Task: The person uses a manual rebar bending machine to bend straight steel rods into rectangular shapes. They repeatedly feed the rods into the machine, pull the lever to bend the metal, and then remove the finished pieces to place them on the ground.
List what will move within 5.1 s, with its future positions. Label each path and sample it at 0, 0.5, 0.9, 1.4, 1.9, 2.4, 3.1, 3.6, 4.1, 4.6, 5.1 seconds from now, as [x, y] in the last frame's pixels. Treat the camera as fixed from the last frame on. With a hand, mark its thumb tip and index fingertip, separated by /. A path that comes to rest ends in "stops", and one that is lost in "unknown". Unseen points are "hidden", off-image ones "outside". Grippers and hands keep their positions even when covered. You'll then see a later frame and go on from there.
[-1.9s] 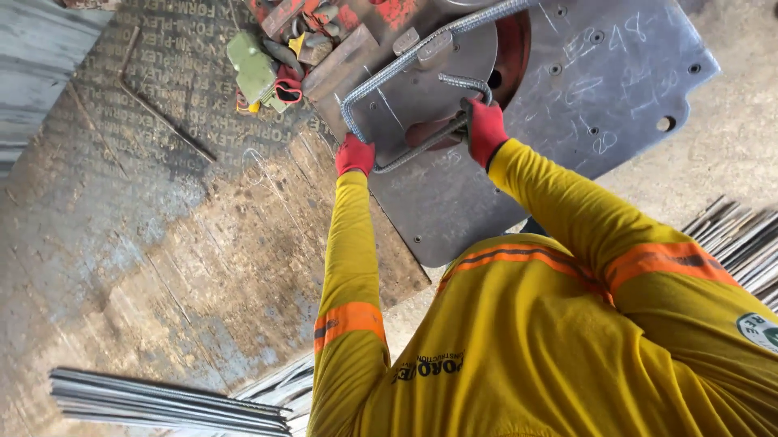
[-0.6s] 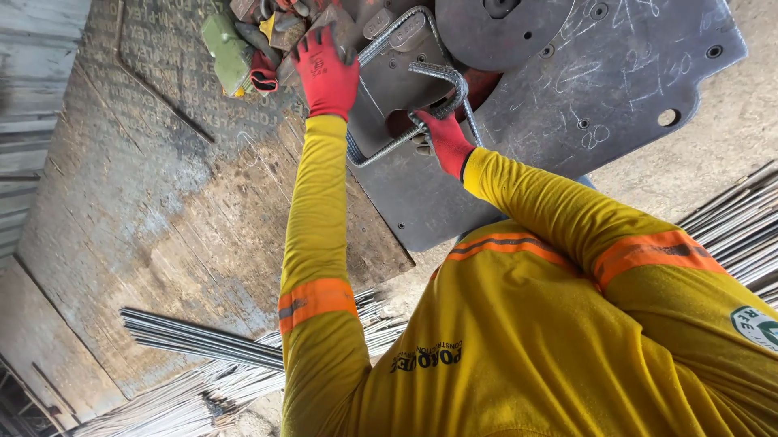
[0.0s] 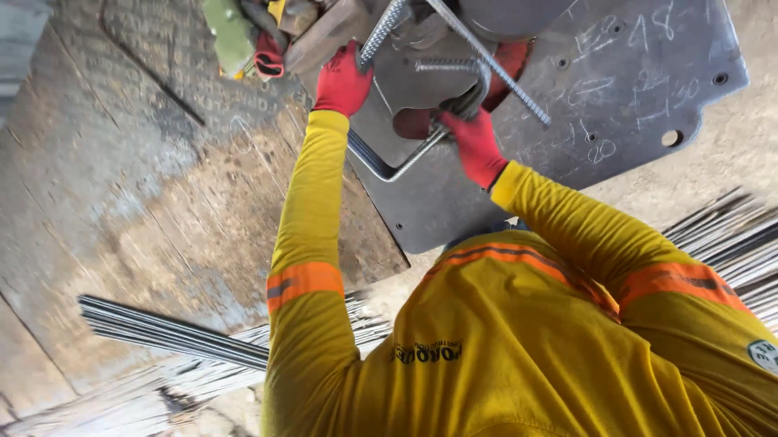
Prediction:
bundle of rectangular rebar stirrups: [425, 85] [395, 124] [395, 131] [398, 136] [395, 125] [372, 148] [382, 133] [409, 118] [440, 101] [455, 91] [438, 105]
left hand: [370, 70]/[361, 58] [385, 120]/[383, 121] [383, 127]/[402, 130] [391, 117]/[404, 122] [396, 121]/[406, 123] [373, 137]/[394, 140] [413, 155]/[417, 152] [417, 148]/[420, 149] [415, 153]/[414, 160] [413, 158]/[414, 161] [410, 160]/[406, 167]
right hand: [436, 117]/[439, 109] [436, 120]/[440, 95] [471, 142]/[474, 123] [468, 141]/[473, 130] [477, 139]/[480, 128] [467, 150]/[469, 141] [469, 147]/[475, 137] [478, 136]/[482, 127] [478, 123]/[480, 123] [480, 118]/[485, 118] [475, 159]/[474, 147]

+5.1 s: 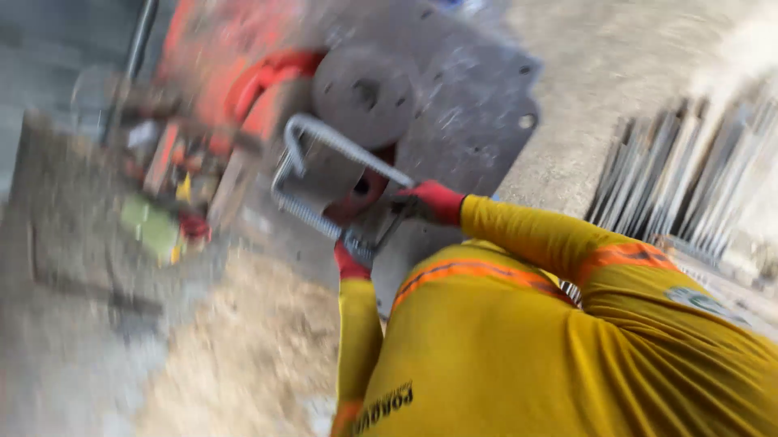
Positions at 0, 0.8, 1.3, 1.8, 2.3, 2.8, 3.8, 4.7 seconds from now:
bundle of rectangular rebar stirrups: [343, 188] [345, 315] outside outside outside outside hidden hidden
bundle of long steel rebar rods: hidden hidden hidden hidden outside outside [460, 380] [483, 296]
left hand: [355, 241]/[356, 248] [383, 276]/[390, 278] outside/[330, 431] outside outside outside [465, 356]/[461, 331] [482, 273]/[484, 262]
right hand: [397, 212]/[391, 204] [409, 244]/[398, 253] [318, 368]/[321, 368] outside outside outside [589, 305]/[576, 307] [675, 280]/[684, 277]

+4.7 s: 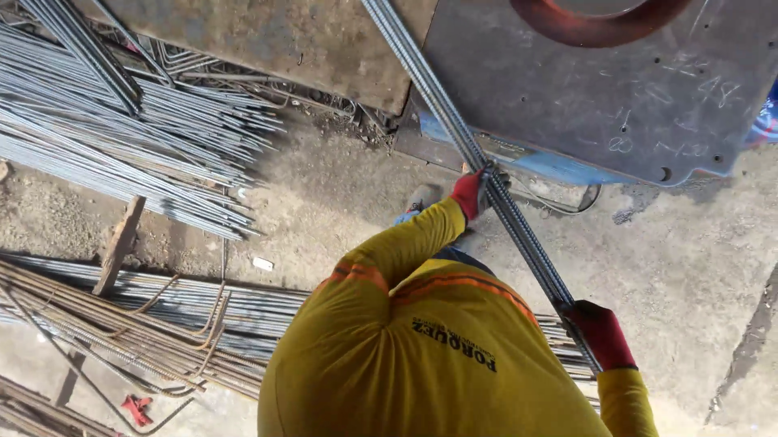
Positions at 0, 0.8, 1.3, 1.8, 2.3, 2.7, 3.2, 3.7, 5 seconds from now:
bundle of long steel rebar rods: [477, 164] [493, 131] [491, 126] [486, 119] [485, 118] [486, 124] [507, 108] [561, 72] outside
left hand: [492, 163]/[499, 166] [517, 150]/[515, 152] [513, 151]/[513, 150] [510, 149]/[508, 150] [513, 151]/[510, 157] [506, 164]/[506, 168] [532, 135]/[533, 138] [587, 101]/[586, 100] outside
right hand: [564, 312]/[567, 319] [558, 228]/[554, 223] [557, 229]/[552, 225] [550, 226]/[539, 220] [544, 220]/[537, 222] [540, 219]/[539, 228] [576, 217]/[579, 217] [682, 167]/[669, 178] unknown

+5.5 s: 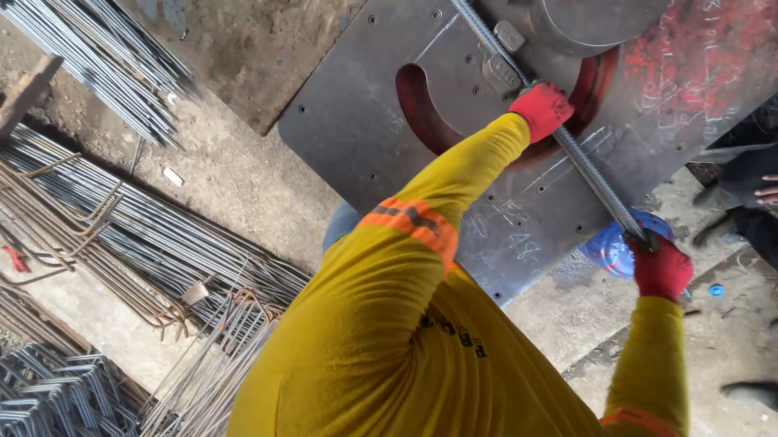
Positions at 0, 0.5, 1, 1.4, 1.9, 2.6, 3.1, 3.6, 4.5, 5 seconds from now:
bundle of long steel rebar rods: [545, 115] [545, 120] [557, 137] [560, 140] [528, 121] [496, 134] [480, 118] [488, 97] [511, 50] [473, 25]
left hand: [557, 119]/[556, 118] [380, 154]/[371, 129] [295, 176]/[283, 164] [276, 194]/[266, 189] [230, 162]/[218, 156] outside outside outside [292, 125]/[292, 120] [304, 168]/[304, 168]
right hand: [628, 235]/[636, 239] [634, 249]/[645, 241] [630, 249]/[645, 245] [629, 250]/[638, 246] [530, 304]/[548, 305] [381, 269]/[388, 282] [330, 223]/[329, 233] [344, 232]/[338, 241] [579, 261]/[586, 267] [616, 203]/[633, 210]

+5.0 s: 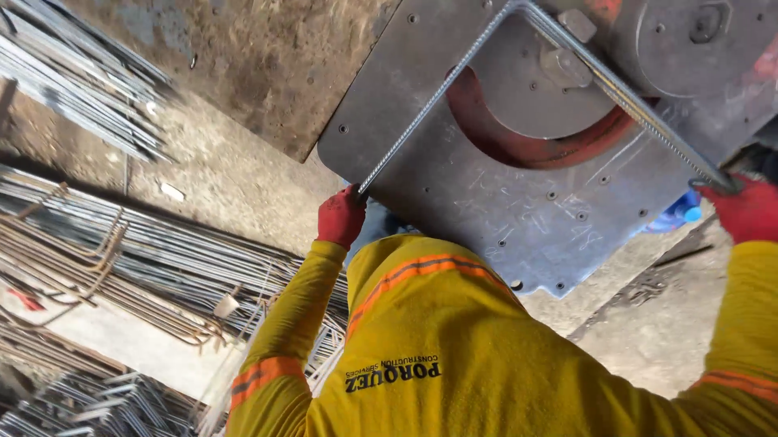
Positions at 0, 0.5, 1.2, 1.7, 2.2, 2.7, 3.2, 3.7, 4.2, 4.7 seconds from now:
bundle of long steel rebar rods: [535, 15] [519, 16] [531, 21] [562, 32] [571, 49] [578, 49] [562, 60] [501, 125] [421, 162] [417, 160]
left hand: [363, 198]/[361, 196] [357, 196]/[355, 191] [360, 197]/[352, 195] [370, 207]/[359, 204] [381, 209]/[373, 219] [387, 196]/[381, 213] [371, 204]/[376, 218] [367, 203]/[372, 216] [356, 200]/[356, 215] [356, 209]/[355, 211]
right hand: [693, 185]/[709, 189] [656, 182]/[680, 185] [657, 188]/[691, 191] [668, 184]/[691, 187] [672, 185]/[690, 197] [671, 184]/[702, 185] [596, 225]/[608, 235] [517, 240]/[525, 243] [449, 202]/[459, 211] [373, 231]/[397, 237]

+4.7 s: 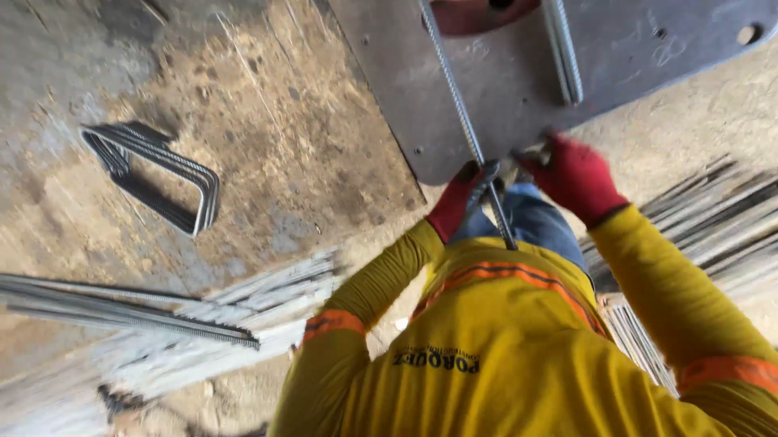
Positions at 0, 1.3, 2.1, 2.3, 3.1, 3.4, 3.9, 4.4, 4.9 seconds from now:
bundle of long steel rebar rods: [480, 73] [464, 15] outside outside outside outside outside outside outside
left hand: [488, 163]/[492, 168] [410, 35]/[419, 48] [480, 1]/[463, 17] [445, 14]/[448, 19] [381, 15]/outside outside outside [484, 23]/outside [485, 18]/[463, 7]
right hand: [521, 157]/[547, 137] [605, 192]/[596, 173] outside outside outside outside outside outside outside

